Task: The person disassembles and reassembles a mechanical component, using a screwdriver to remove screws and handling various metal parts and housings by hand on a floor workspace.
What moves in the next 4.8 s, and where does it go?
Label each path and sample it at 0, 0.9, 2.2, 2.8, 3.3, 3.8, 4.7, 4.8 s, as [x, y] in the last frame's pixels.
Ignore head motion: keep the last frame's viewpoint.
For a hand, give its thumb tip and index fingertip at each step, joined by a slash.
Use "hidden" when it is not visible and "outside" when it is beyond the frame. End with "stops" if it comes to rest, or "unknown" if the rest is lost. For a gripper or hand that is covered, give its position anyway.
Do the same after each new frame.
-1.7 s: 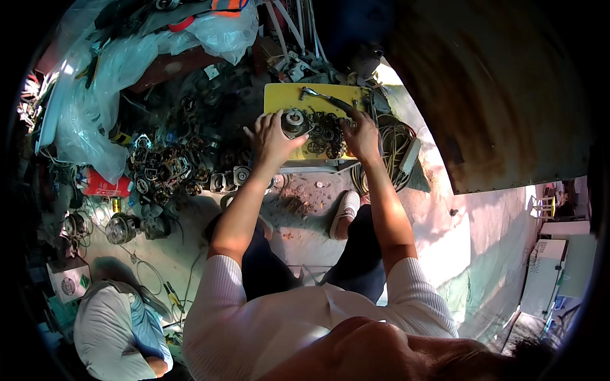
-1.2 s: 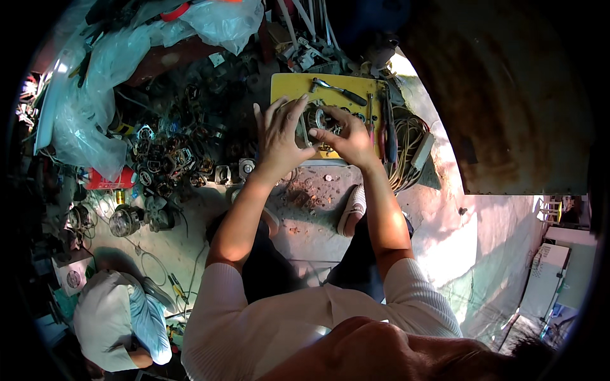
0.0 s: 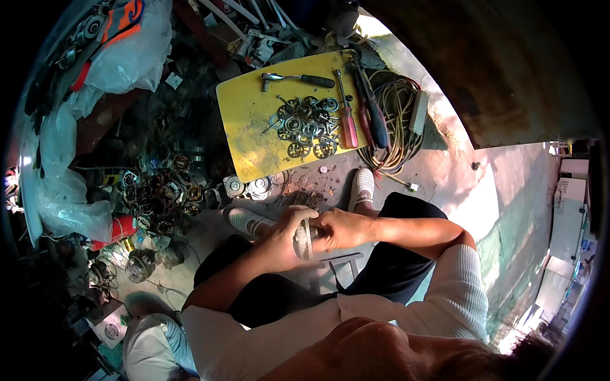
square metal motor end housing: [303, 239] [309, 263] [265, 215] [160, 155] [137, 160] [133, 156] [207, 136] [214, 137]
cylindrical motor rotor with shaft: [315, 234] [323, 259] [345, 182] [284, 180] [100, 3] [113, 10] [85, 32] [85, 32]
left hand: [320, 264]/[315, 215] [323, 265]/[320, 236] [292, 235]/[250, 183] [152, 151]/[142, 152] [118, 192]/[129, 143] [112, 184]/[122, 137] [165, 136]/[202, 108] [176, 134]/[209, 109]
right hand: [310, 250]/[313, 237] [324, 276]/[329, 256] [331, 201]/[337, 171] [277, 194]/[275, 168] [88, 25]/outside [89, 5]/outside [365, 106]/[384, 102] [368, 109]/[384, 102]

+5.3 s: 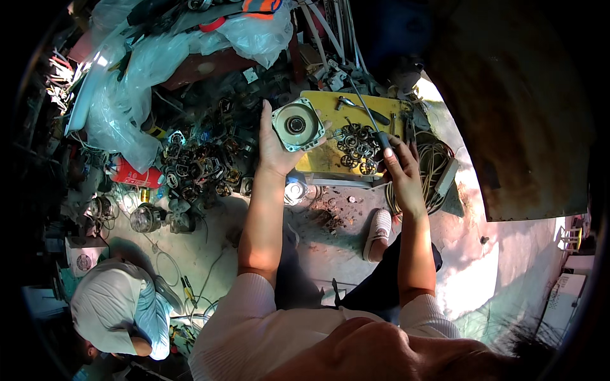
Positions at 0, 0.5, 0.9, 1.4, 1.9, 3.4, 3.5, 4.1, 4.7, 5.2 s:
long screwdriver with dark blue handle: [378, 133] [348, 166] [345, 166] [344, 167] [338, 172] [341, 167] [342, 166] [341, 171] [330, 178] [330, 175]
left hand: [262, 103]/[307, 102] [265, 101]/[306, 99] [262, 102]/[304, 99] [265, 102]/[305, 99] [274, 104]/[310, 100] [264, 101]/[298, 101] [265, 101]/[300, 101] [275, 100]/[305, 95] [277, 103]/[308, 92] [286, 105]/[310, 99]
right hand: [386, 149]/[383, 137] [368, 176]/[354, 166] [370, 173]/[349, 170] [366, 174]/[345, 174] [352, 178]/[334, 180] [347, 170]/[340, 177] [350, 169]/[341, 177] [353, 170]/[342, 179] [341, 180]/[339, 201] [331, 176]/[323, 193]

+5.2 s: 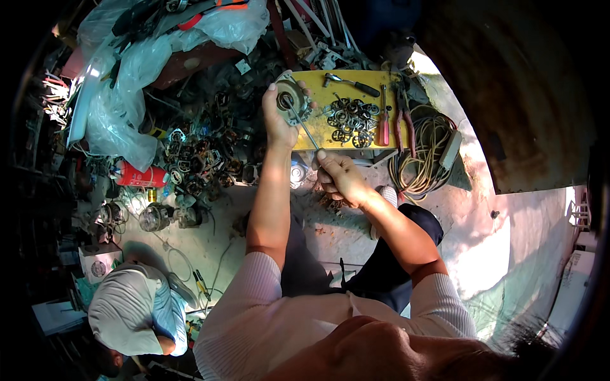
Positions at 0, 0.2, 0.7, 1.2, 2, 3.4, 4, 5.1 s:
square metal motor end housing: [289, 100] [288, 102] [279, 106] [276, 104] [291, 103] [277, 106] [256, 110] [277, 104]
long screwdriver with dark blue handle: [317, 150] [317, 149] [321, 145] [331, 144] [336, 147] [313, 149] [319, 142] [318, 151]
left hand: [268, 86]/[293, 78] [271, 88]/[292, 82] [273, 88]/[280, 84] [249, 87]/[281, 80] [264, 85]/[299, 75] [260, 91]/[280, 83] [232, 96]/[255, 86] [248, 91]/[277, 75]
right hand: [321, 152]/[315, 170] [317, 156]/[318, 173] [324, 155]/[336, 153] [336, 145]/[329, 159] [344, 147]/[333, 165] [311, 157]/[315, 161] [319, 148]/[321, 152] [328, 147]/[314, 167]

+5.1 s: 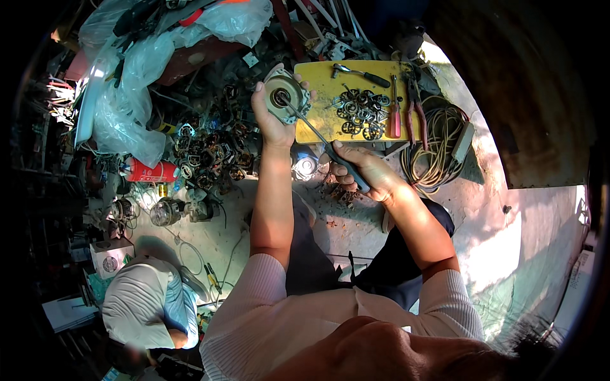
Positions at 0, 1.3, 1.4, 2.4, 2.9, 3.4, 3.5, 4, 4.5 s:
square metal motor end housing: [284, 96] [280, 95] [280, 95] [286, 90] [283, 94] [297, 92] stops
long screwdriver with dark blue handle: [327, 144] [318, 144] [317, 145] [332, 130] [334, 139] [338, 138] [336, 140] [326, 145] [325, 150]
left hand: [253, 85]/[284, 67] [247, 84]/[279, 63] [246, 84]/[278, 63] [268, 78]/[276, 67] [252, 80]/[282, 68] [270, 76]/[298, 64] [273, 77]/[299, 64] [276, 80]/[302, 63] [277, 84]/[305, 68]
right hand: [337, 140]/[323, 161] [332, 150]/[311, 154] [332, 150]/[311, 154] [333, 143]/[343, 132] [343, 134]/[338, 156] [343, 144]/[340, 158] [339, 151]/[342, 154] [324, 152]/[330, 162] [332, 149]/[330, 170]

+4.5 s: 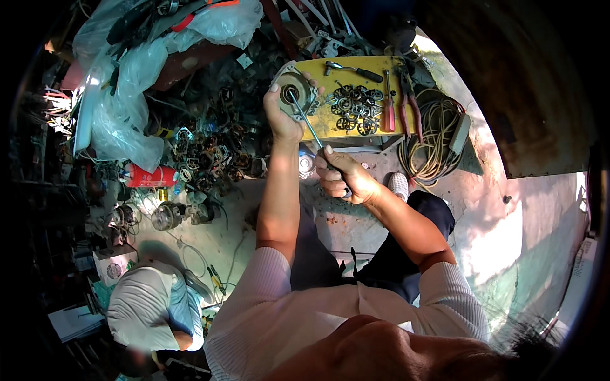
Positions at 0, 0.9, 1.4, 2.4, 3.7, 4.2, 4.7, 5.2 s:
square metal motor end housing: [294, 92] [282, 97] [286, 93] [293, 89] [301, 91] [302, 104] [294, 109] [301, 118]
long screwdriver with dark blue handle: [320, 147] [337, 134] [332, 136] [321, 142] [334, 138] [359, 122] [363, 131] [370, 138]
left hand: [270, 84]/[297, 67] [255, 80]/[282, 77] [259, 77]/[285, 71] [272, 80]/[292, 61] [287, 78]/[301, 68] [297, 85]/[312, 81] [271, 82]/[314, 86] [286, 90]/[327, 99]
right hand: [327, 145]/[327, 166] [348, 136]/[336, 148] [346, 138]/[339, 146] [329, 142]/[320, 155] [337, 144]/[332, 144] [364, 133]/[365, 118] [371, 137]/[367, 134] [377, 142]/[374, 140]

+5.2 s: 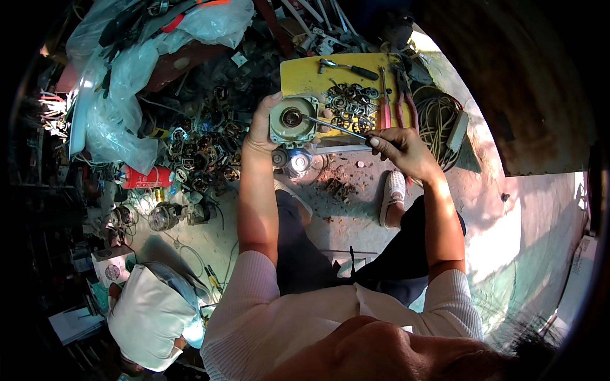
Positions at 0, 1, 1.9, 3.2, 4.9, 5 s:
square metal motor end housing: [293, 119] [314, 118] [313, 102] [315, 101] [288, 134] [287, 135]
long screwdriver with dark blue handle: [365, 138] [365, 135] [372, 131] [385, 118] [330, 157] [328, 159]
left hand: [276, 91]/[319, 98] [303, 86]/[339, 102] [307, 82]/[317, 75] [298, 76]/[326, 80] [268, 111]/[298, 100] [268, 112]/[296, 100]
right hand: [371, 142]/[369, 140] [370, 134]/[375, 143] [378, 137]/[379, 134] [386, 128]/[385, 115] [361, 180]/[334, 159] [358, 183]/[331, 161]

